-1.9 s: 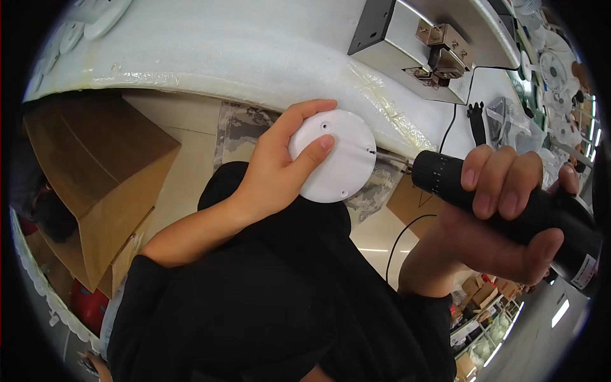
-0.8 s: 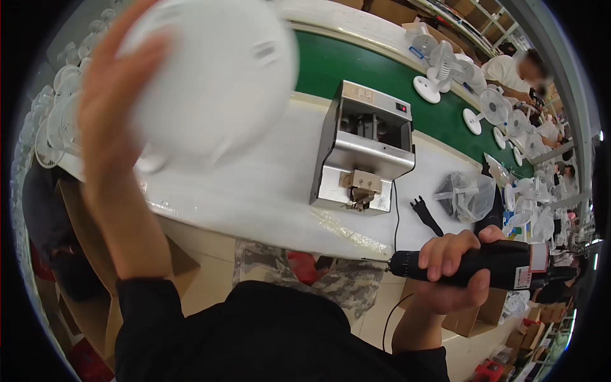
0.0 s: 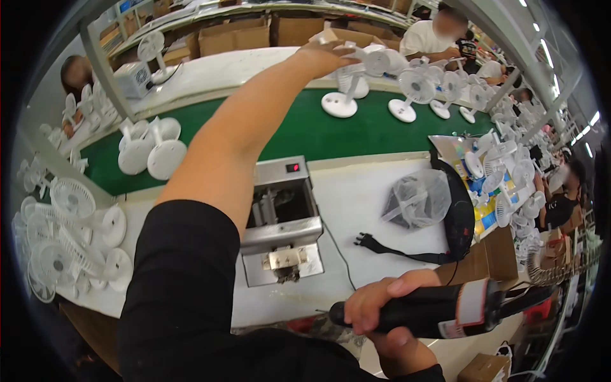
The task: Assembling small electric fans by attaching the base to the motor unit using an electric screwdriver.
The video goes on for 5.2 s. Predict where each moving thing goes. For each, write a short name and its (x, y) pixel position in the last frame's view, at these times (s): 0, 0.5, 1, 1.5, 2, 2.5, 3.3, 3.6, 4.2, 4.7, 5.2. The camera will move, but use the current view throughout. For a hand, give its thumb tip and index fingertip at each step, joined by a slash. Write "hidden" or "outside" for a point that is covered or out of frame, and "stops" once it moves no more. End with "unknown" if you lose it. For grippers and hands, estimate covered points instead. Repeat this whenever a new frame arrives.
black electric screwdriver: (420, 311) (426, 314) (403, 300) (394, 306) (380, 314) (394, 295) (392, 302) (356, 317) (306, 334) (290, 341) (353, 292)
small white desk fan: (346, 86) (298, 85) (175, 290) (211, 295) (215, 285) (298, 352) (306, 325) (310, 321) (325, 319) (325, 320) (312, 325)
left hand: (332, 66)/(354, 60) (284, 57)/(280, 57) (130, 282)/(138, 268) (168, 302)/(175, 292) (226, 262)/(221, 260) (270, 346)/(265, 321) (278, 334)/(271, 312) (288, 335)/(271, 311) (295, 333)/(277, 312) (295, 334)/(278, 312) (287, 335)/(276, 310)
right hand: (402, 339)/(403, 283) (407, 338)/(406, 284) (429, 308)/(411, 247) (421, 308)/(400, 254) (417, 319)/(389, 265) (455, 300)/(428, 233) (461, 330)/(427, 269) (408, 359)/(360, 295) (318, 376)/(288, 325) (304, 381)/(277, 326) (428, 362)/(349, 318)

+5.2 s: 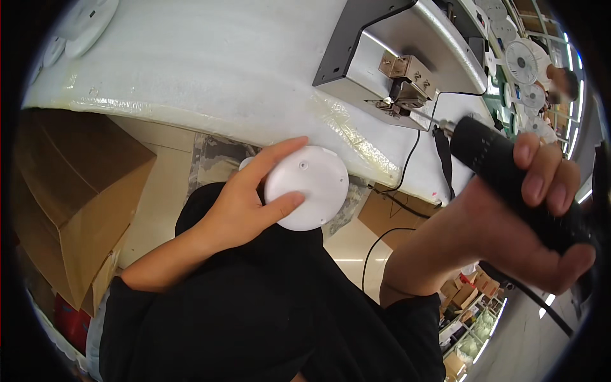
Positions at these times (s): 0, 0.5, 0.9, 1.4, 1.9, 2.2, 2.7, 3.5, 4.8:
black electric screwdriver: (520, 186) (466, 200) (425, 200) (388, 208) (510, 264) (530, 182) (511, 203) (451, 192) (441, 220)
small white desk fan: (305, 187) (315, 184) (319, 184) (322, 181) (314, 187) (303, 192) (310, 179) (314, 173) (307, 171)
left hand: (296, 193)/(295, 147) (300, 176)/(311, 144) (307, 175)/(318, 143) (315, 172)/(325, 142) (299, 199)/(287, 136) (292, 192)/(288, 147) (303, 182)/(302, 135) (306, 180)/(312, 130) (291, 206)/(280, 138)
right hand: (571, 292)/(573, 223) (552, 284)/(575, 153) (519, 295)/(533, 157) (466, 328)/(490, 185) unknown

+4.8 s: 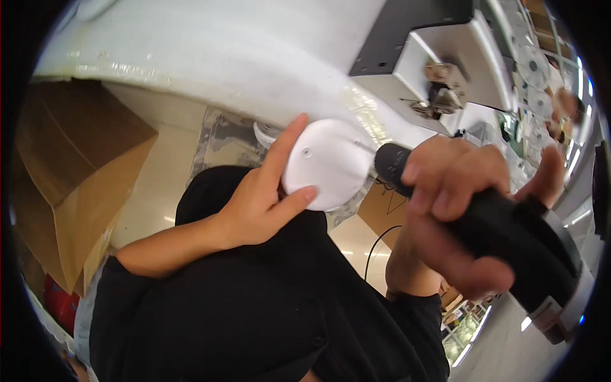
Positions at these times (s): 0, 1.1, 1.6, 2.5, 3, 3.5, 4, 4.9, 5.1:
black electric screwdriver: (482, 229) (484, 196) (469, 165) (519, 177) (489, 142) stops
small white desk fan: (327, 164) (331, 159) (337, 160) (309, 170) (303, 215) (307, 205) (289, 221) (294, 189) (291, 190)
left hand: (306, 198)/(303, 127) (298, 158)/(315, 115) (312, 159)/(327, 115) (284, 158)/(301, 120) (259, 170)/(293, 161) (266, 169)/(284, 179) (264, 209)/(279, 177) (268, 186)/(260, 204) (262, 176)/(258, 198)
right hand: (496, 323)/(562, 196) (538, 294)/(574, 176) (540, 273)/(551, 120) (545, 240)/(553, 147) (464, 215)/(466, 190) (328, 204)/(329, 180) (308, 207)/(299, 193) (260, 226)/(282, 225) (260, 225)/(281, 223)

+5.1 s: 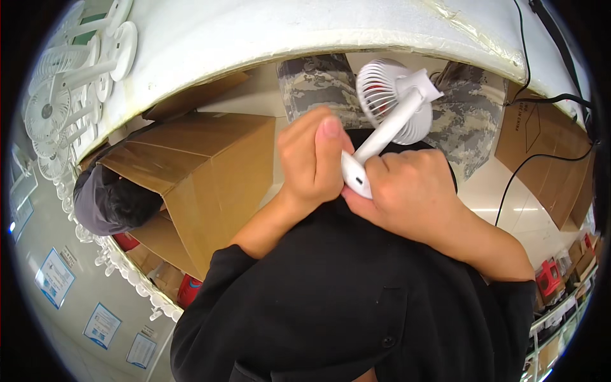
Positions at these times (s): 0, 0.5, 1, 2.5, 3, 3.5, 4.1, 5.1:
small white desk fan: (384, 129) (397, 109) (387, 114) (354, 142) hidden hidden hidden hidden
left hand: (331, 119)/(346, 149) (345, 130)/(355, 137) (330, 103)/(343, 118) (291, 97)/(297, 140) unknown
right hand: (359, 182)/(387, 175) (362, 173)/(386, 165) (363, 168)/(385, 162) (333, 211)/(372, 190) (566, 121)/(555, 133) unknown

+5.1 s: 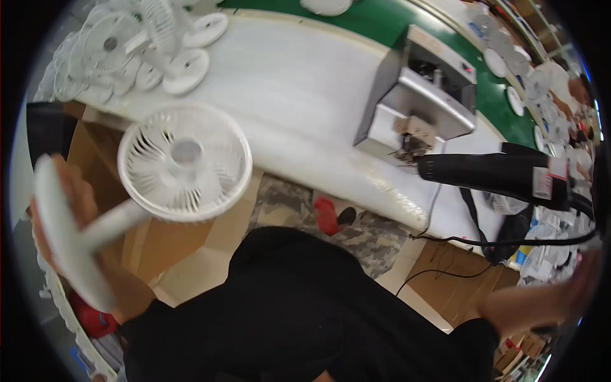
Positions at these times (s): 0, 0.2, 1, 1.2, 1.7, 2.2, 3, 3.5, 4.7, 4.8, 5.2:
black electric screwdriver: (496, 175) (496, 175) (484, 164) (489, 168) (499, 174) (476, 196) (445, 199) (460, 224) (441, 191) (436, 191) (424, 184)
small white desk fan: (148, 191) (244, 249) (328, 196) (336, 201) (350, 211) (353, 212) (357, 209) (354, 209) (362, 215) (362, 215) (366, 218)
left hand: (44, 217)/(67, 173) (222, 233)/(225, 227) (313, 192)/(320, 189) (327, 200)/(330, 199) (346, 207)/(348, 209) (346, 207)/(350, 209) (351, 204)/(357, 210) (349, 201)/(352, 206) (355, 218)/(351, 217) (356, 219)/(352, 219) (358, 246)/(351, 224)

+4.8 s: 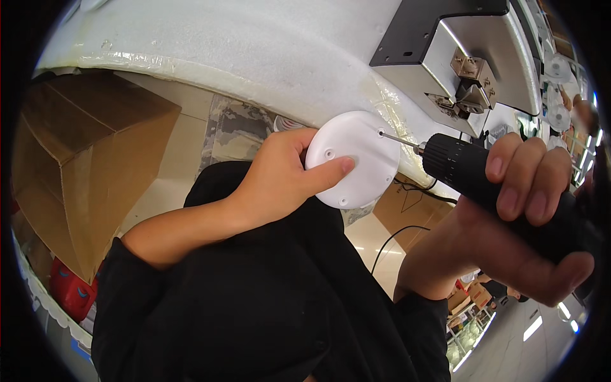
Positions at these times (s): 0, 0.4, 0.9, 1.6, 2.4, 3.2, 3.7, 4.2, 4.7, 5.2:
black electric screwdriver: (508, 193) (503, 181) (526, 263) (528, 207) (503, 169) (541, 231) (565, 193) (534, 197) (504, 157) (491, 166)
small white desk fan: (352, 159) (357, 163) (345, 157) (347, 161) (356, 156) (341, 146) (331, 158) (342, 144) (348, 145) (358, 144)
left hand: (347, 166)/(338, 161) (345, 200)/(335, 166) (331, 188)/(326, 159) (325, 159)/(328, 161) (339, 187)/(328, 160) (322, 174)/(310, 142) (296, 156)/(292, 143) (320, 149)/(308, 131) (327, 155)/(315, 136) (342, 147)/(329, 132)
right hand: (564, 303)/(586, 201) (554, 307)/(578, 180) unknown

